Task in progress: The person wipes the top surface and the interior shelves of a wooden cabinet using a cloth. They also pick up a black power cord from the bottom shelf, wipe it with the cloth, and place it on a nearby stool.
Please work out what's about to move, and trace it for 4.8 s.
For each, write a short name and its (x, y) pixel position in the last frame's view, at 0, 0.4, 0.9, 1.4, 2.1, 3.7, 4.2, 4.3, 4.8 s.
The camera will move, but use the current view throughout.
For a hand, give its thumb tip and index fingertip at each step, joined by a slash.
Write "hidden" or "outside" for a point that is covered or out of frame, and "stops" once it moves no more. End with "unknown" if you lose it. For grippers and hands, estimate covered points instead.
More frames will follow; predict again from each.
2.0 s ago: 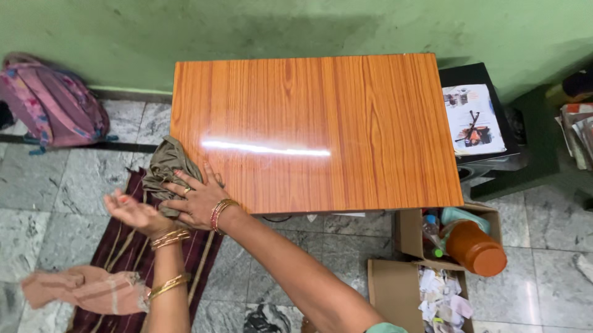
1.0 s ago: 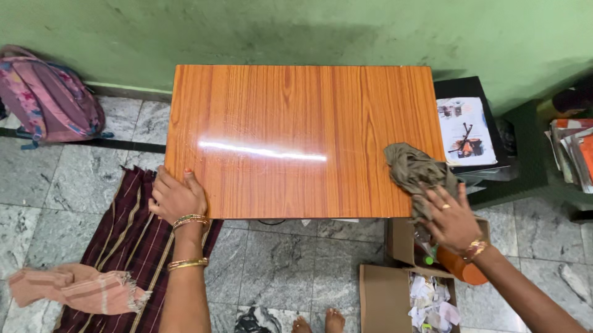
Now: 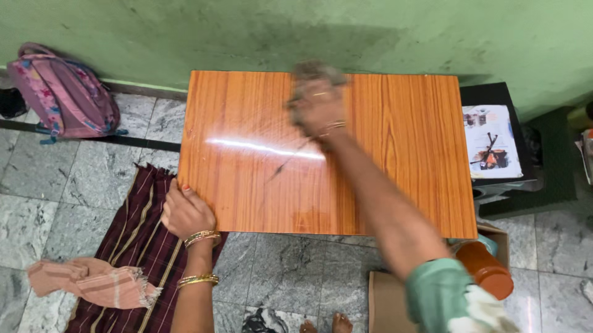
olive-grey cleaning cloth: (313, 85) (443, 131) (285, 179) (415, 190) (439, 202) (439, 202) (442, 208) (442, 209) (444, 213)
left hand: (188, 187)/(174, 180) (188, 186)/(173, 181) (194, 187)/(174, 181) (197, 183)/(175, 179) (198, 183)/(176, 180) (192, 163)/(171, 166) unknown
right hand: (301, 105)/(304, 98) (419, 148)/(436, 133) (255, 219)/(267, 189) (405, 228)/(406, 219) (429, 224)/(440, 205) (432, 225)/(438, 217) unknown

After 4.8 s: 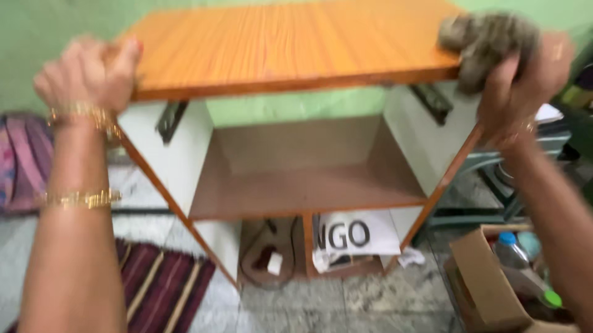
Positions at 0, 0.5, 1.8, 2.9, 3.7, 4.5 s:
olive-grey cleaning cloth: (488, 44) (393, 155) (295, 130) hidden (268, 155) (151, 130)
left hand: (126, 47)/(112, 47) (137, 35)/(127, 45) (253, 174)/(233, 155) (239, 148)/(227, 129) (244, 191)/(227, 176) (244, 186)/(230, 161)
right hand: (516, 64)/(519, 63) (349, 177)/(372, 152) (261, 148)/(269, 134) (210, 212)/(219, 197) (261, 143)/(274, 125) (157, 102)/(152, 113)

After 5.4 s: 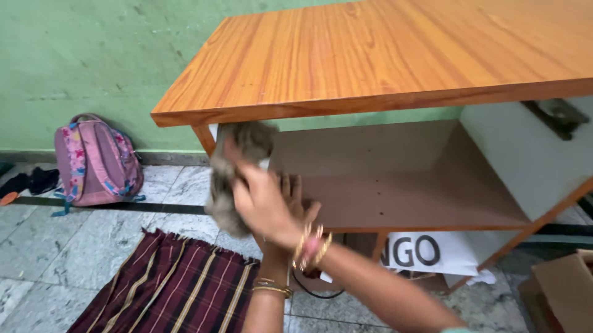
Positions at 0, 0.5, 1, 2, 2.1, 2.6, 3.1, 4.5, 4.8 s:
olive-grey cleaning cloth: (236, 171) (260, 163) (266, 156) (412, 128) (458, 139) (484, 171) (457, 137) (485, 154) (555, 128)
left hand: (313, 207)/(290, 180) (316, 214)/(296, 183) (312, 210)/(300, 180) (306, 203)/(292, 180) (306, 202)/(293, 179) (308, 202)/(294, 178) (309, 201)/(295, 177) (309, 201)/(294, 178) (323, 200)/(293, 184)
right hand: (240, 178)/(235, 161) (258, 141)/(250, 136) (256, 135)/(252, 135) (401, 145)/(404, 144) (435, 153)/(433, 134) (479, 195)/(482, 186) (461, 121)/(470, 103) (494, 186)/(496, 185) (562, 179)/(570, 171)

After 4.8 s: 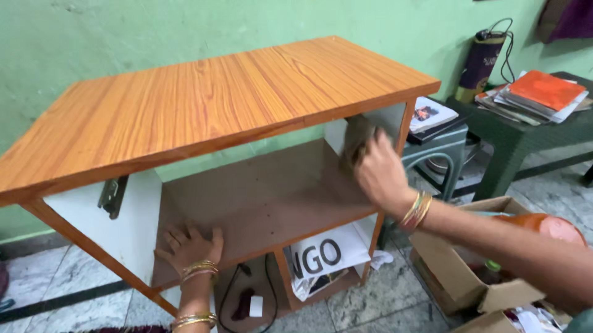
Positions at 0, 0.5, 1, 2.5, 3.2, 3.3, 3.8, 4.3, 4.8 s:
olive-grey cleaning cloth: (357, 139) hidden hidden (304, 149) (177, 219) (177, 205) (173, 175) (174, 239) (303, 170)
left hand: (217, 229)/(187, 222) (218, 226)/(187, 217) (217, 224)/(184, 215) (201, 214)/(171, 221) (175, 218)/(157, 224) (175, 218)/(157, 223) (167, 220)/(150, 225) (161, 235)/(136, 233) (209, 218)/(173, 223)
right hand: (367, 172)/(373, 166) (330, 109)/(328, 94) (340, 120)/(337, 107) (299, 164)/(302, 164) (196, 242)/(191, 231) (180, 224)/(179, 214) (166, 192)/(170, 186) (200, 257)/(195, 249) (311, 182)/(304, 171)

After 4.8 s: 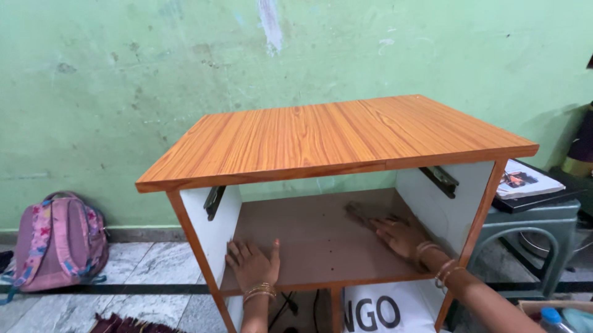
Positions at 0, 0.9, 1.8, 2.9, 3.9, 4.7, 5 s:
olive-grey cleaning cloth: (371, 216) (254, 204) (392, 204) (329, 224) (287, 198) (280, 199) (250, 234)
left hand: (276, 241)/(246, 237) (265, 238)/(238, 233) (267, 243)/(240, 239) (266, 240)/(242, 238) (263, 236)/(239, 236) (263, 237)/(237, 236) (255, 236)/(230, 231)
right hand: (377, 230)/(372, 218) (254, 225)/(249, 217) (385, 223)/(389, 210) (304, 246)/(319, 228) (269, 216)/(277, 202) (268, 218)/(271, 205) (270, 254)/(260, 245)

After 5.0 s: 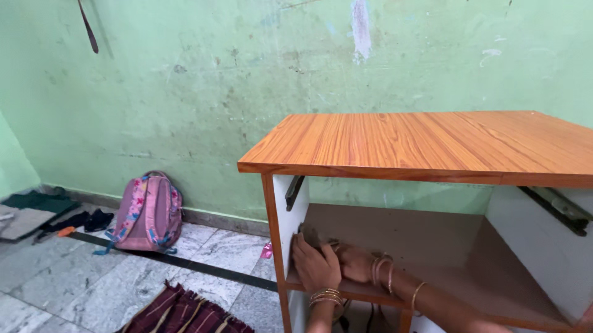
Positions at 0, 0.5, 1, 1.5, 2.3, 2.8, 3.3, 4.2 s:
olive-grey cleaning cloth: (315, 240) (320, 210) (319, 201) (312, 245) (458, 256) (351, 230) (397, 210) (498, 242)
left hand: (324, 241)/(299, 232) (323, 243)/(300, 238) (321, 242)/(299, 235) (318, 247)/(301, 236) (319, 251)/(311, 242) (332, 246)/(307, 244) (340, 251)/(310, 243) (340, 251)/(310, 242)
right hand: (334, 264)/(323, 253) (313, 227)/(310, 217) (310, 216)/(309, 208) (318, 272)/(319, 267) (445, 274)/(448, 261) (344, 242)/(340, 231) (390, 225)/(388, 212) (465, 262)/(493, 246)

